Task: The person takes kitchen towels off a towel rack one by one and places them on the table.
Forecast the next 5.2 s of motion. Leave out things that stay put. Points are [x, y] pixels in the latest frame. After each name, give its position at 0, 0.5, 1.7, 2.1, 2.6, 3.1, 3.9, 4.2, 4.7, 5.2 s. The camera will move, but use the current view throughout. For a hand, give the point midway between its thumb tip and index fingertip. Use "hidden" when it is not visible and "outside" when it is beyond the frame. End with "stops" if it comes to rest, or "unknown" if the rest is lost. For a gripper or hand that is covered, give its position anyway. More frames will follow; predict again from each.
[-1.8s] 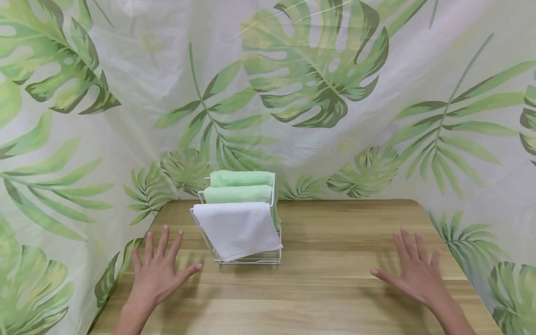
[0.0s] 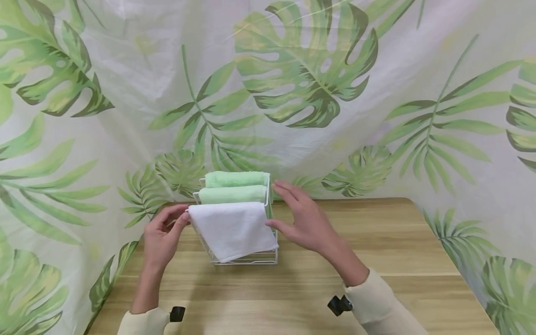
white towel: [233, 229] [233, 229] [234, 231] [234, 230] [234, 229] [237, 219] [250, 198] [260, 187] [296, 183] [326, 192]
right hand: [260, 203] [234, 204] [222, 208] [223, 206] [224, 203] [228, 190] [244, 169] [259, 156] [290, 149] [321, 163]

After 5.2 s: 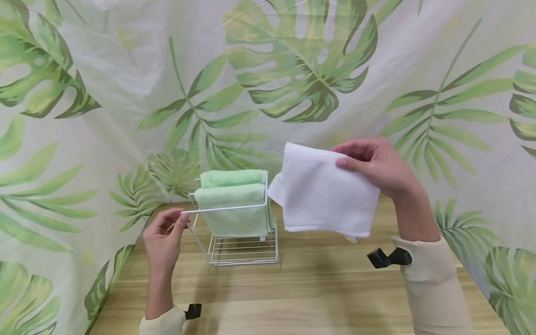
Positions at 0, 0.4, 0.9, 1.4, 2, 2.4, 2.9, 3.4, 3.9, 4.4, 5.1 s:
white towel: [327, 191] [334, 213] [326, 239] [315, 267] [311, 267] [310, 259] [308, 258] stops
right hand: [320, 160] [323, 182] [312, 213] [303, 240] [300, 235] [297, 227] [294, 225] [293, 228] [293, 224] [284, 205] [267, 187]

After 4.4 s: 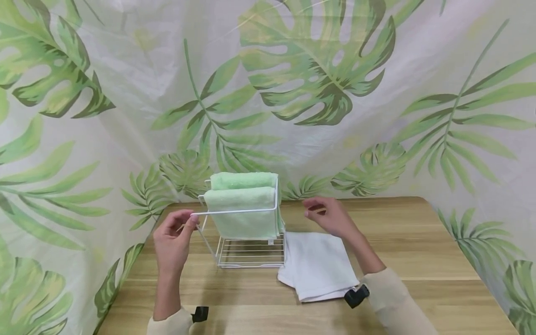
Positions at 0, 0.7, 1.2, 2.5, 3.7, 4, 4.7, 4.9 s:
smooth light green towel with tag: [242, 212] [242, 212] [242, 212] [243, 212] [239, 209] [238, 203] [239, 182] [238, 176]
right hand: [293, 208] [277, 190] [257, 185] [229, 194] [228, 185] [230, 175] [234, 152] [235, 147]

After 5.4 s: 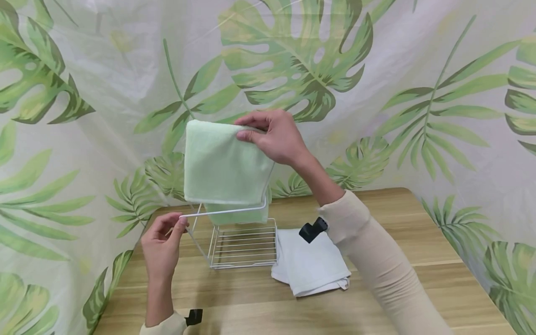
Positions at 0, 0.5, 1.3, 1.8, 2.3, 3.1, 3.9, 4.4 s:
smooth light green towel with tag: [227, 163] [243, 161] [289, 160] [326, 172] [346, 197] [361, 235] [371, 268] [363, 259]
right hand: [226, 132] [239, 126] [291, 125] [329, 138] [352, 167] [365, 211] [372, 239] [356, 230]

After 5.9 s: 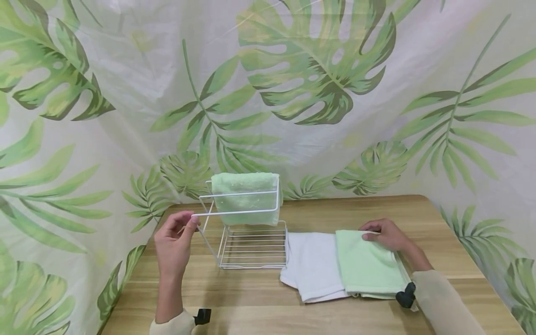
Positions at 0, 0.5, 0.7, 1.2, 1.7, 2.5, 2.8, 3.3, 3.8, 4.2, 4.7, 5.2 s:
fluffy green towel: [246, 198] [246, 198] [246, 198] [246, 198] [246, 198] [246, 198] [246, 198] [246, 198] [246, 199] [250, 198] [252, 195] [251, 185]
right hand: [349, 233] [349, 233] [347, 230] [325, 206] [290, 182] [257, 167] [247, 168] [238, 172] [240, 180] [243, 178] [243, 171] [246, 162]

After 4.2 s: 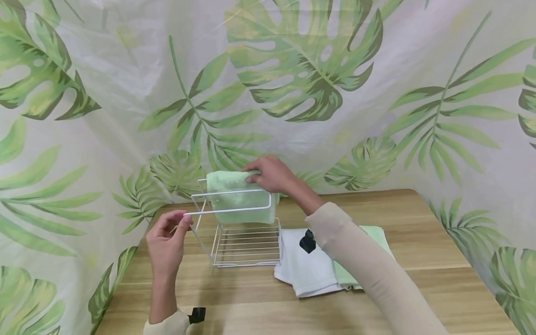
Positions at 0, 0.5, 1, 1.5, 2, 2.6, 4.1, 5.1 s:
fluffy green towel: [242, 196] [244, 194] [242, 183] [244, 176] [247, 156] [271, 147] [360, 209] [418, 250]
right hand: [235, 176] [235, 169] [238, 160] [245, 151] [259, 134] [284, 124] [358, 182] [413, 221]

